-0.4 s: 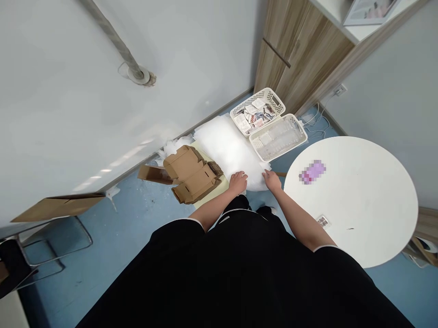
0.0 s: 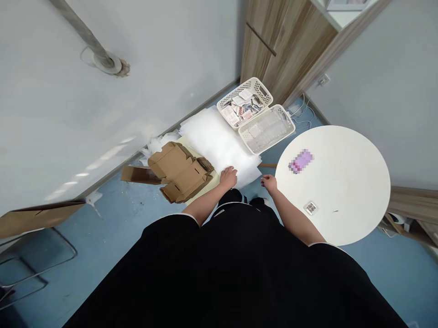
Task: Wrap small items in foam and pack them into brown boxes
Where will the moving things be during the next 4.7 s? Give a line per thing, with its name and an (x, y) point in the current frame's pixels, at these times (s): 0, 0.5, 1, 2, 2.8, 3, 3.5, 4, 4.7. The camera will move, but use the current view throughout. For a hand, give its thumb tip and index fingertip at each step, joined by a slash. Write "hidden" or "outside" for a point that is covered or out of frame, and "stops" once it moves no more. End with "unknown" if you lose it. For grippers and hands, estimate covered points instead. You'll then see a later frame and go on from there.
white foam sheet: (220, 146) (219, 144) (222, 148) (236, 175) (339, 207) (332, 195) (320, 186) (314, 185) (314, 180)
right hand: (262, 178)/(263, 177) (256, 173)/(257, 169) (261, 179)/(260, 180) (272, 194)/(270, 194) (397, 192)/(391, 192) (382, 166)/(375, 166) (327, 218)/(324, 212) unknown

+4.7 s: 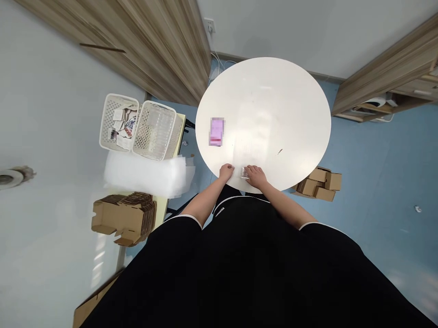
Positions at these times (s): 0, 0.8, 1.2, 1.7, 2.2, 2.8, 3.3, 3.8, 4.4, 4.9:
white foam sheet: (250, 137) (258, 133) (259, 131) (261, 132) (262, 132) (254, 132) (251, 124) (249, 126) stops
left hand: (233, 167)/(233, 168) (248, 169)/(248, 172) (246, 176)/(250, 171) (246, 176)/(250, 170) (246, 171)/(248, 165) (258, 126)/(257, 126) (257, 84)/(257, 88) unknown
right hand: (247, 178)/(244, 168) (247, 179)/(246, 164) (261, 175)/(265, 168) (256, 172)/(257, 174) (252, 175)/(246, 171) (249, 180)/(243, 170) (244, 183)/(242, 173) (245, 184)/(242, 172) (252, 181)/(245, 176) (251, 178)/(246, 172)

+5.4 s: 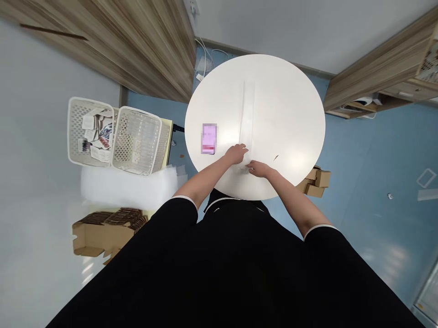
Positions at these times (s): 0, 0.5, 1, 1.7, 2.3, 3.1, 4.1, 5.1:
white foam sheet: (246, 128) (246, 128) (245, 129) (246, 125) (246, 139) (242, 134) (246, 140) (245, 151)
left hand: (242, 157)/(247, 153) (242, 165)/(245, 160) (236, 174)/(242, 168) (240, 152)/(242, 150) (239, 175)/(243, 168) (239, 158)/(242, 155) (241, 155)/(245, 151) (241, 163)/(243, 160)
right hand: (250, 170)/(245, 168) (249, 166)/(247, 159) (248, 173)/(244, 169) (249, 153)/(248, 146) (247, 176)/(245, 166) (246, 162)/(244, 152) (249, 155)/(249, 150) (249, 163)/(247, 159)

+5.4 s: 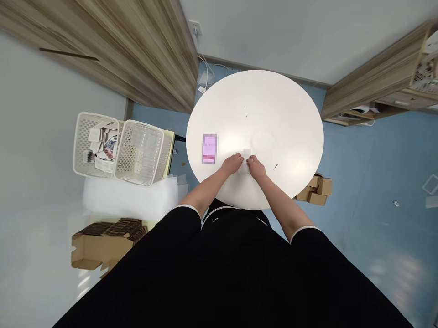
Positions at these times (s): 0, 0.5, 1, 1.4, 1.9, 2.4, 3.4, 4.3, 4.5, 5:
white foam sheet: (244, 159) (246, 172) (246, 160) stops
brown cardboard mailer box: (101, 251) (101, 251) (101, 251) (101, 251) (101, 251) (111, 257) (102, 252) (269, 173) (267, 169) (267, 168)
left hand: (238, 163)/(241, 163) (241, 181)/(244, 174) (241, 160)/(242, 157) (236, 172)/(236, 163) (163, 256)/(161, 250) (122, 280)/(125, 277) (96, 281)/(100, 283) (245, 180)/(246, 182) (242, 178)/(242, 180) (249, 192)/(247, 178)
right hand: (249, 164)/(246, 162) (250, 181)/(248, 174) (250, 161)/(246, 154) (249, 162)/(250, 151) (177, 225)/(177, 222) (122, 243)/(124, 237) (118, 242)/(129, 234) (291, 183)/(288, 181) (287, 182)/(285, 181) (285, 160)/(287, 157)

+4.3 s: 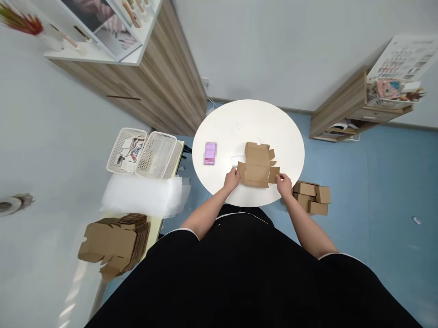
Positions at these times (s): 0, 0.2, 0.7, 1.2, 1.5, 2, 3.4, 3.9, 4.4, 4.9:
white foam sheet: (237, 161) (237, 161) (237, 161) (237, 161) (237, 161) (237, 161) (237, 161) (239, 161) (263, 177) (263, 177)
brown cardboard mailer box: (257, 166) (258, 167) (258, 167) (264, 169) (264, 170) (264, 172) (261, 170) stops
left hand: (238, 173)/(238, 175) (237, 174)/(237, 176) (243, 188)/(242, 176) (249, 183)/(249, 171) (251, 188)/(249, 172) (248, 188)/(251, 174) (251, 184)/(251, 176) (242, 167)/(243, 155) (262, 184)/(269, 178) (264, 187)/(268, 179)
right hand: (277, 174)/(276, 175) (276, 178)/(276, 178) (273, 160)/(276, 159) (272, 166)/(273, 166) (273, 168)/(273, 169) (272, 171)/(272, 170) (268, 182)/(268, 176) stops

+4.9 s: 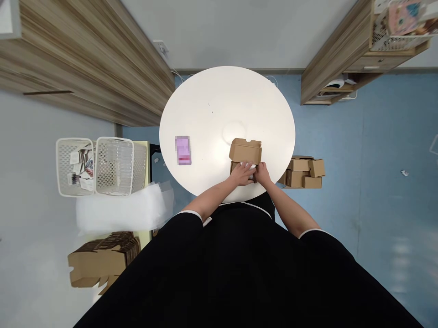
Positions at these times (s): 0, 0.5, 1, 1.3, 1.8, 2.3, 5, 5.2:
brown cardboard mailer box: (245, 159) (246, 158) (246, 164) (246, 169) (247, 172) (246, 172) (308, 170) (301, 165)
left hand: (252, 181)/(255, 171) (244, 177)/(249, 171) (228, 155)/(232, 152) (228, 163)/(233, 163) (238, 184)/(235, 180) (240, 183)/(239, 183) (303, 166)/(301, 163) (298, 165)/(294, 162)
right hand: (256, 170)/(255, 166) (255, 170)/(255, 163) (267, 151)/(260, 158) (264, 159)/(259, 162) (258, 179)/(259, 174) (259, 179)/(260, 173) (312, 179)/(309, 177) (310, 170)/(309, 168)

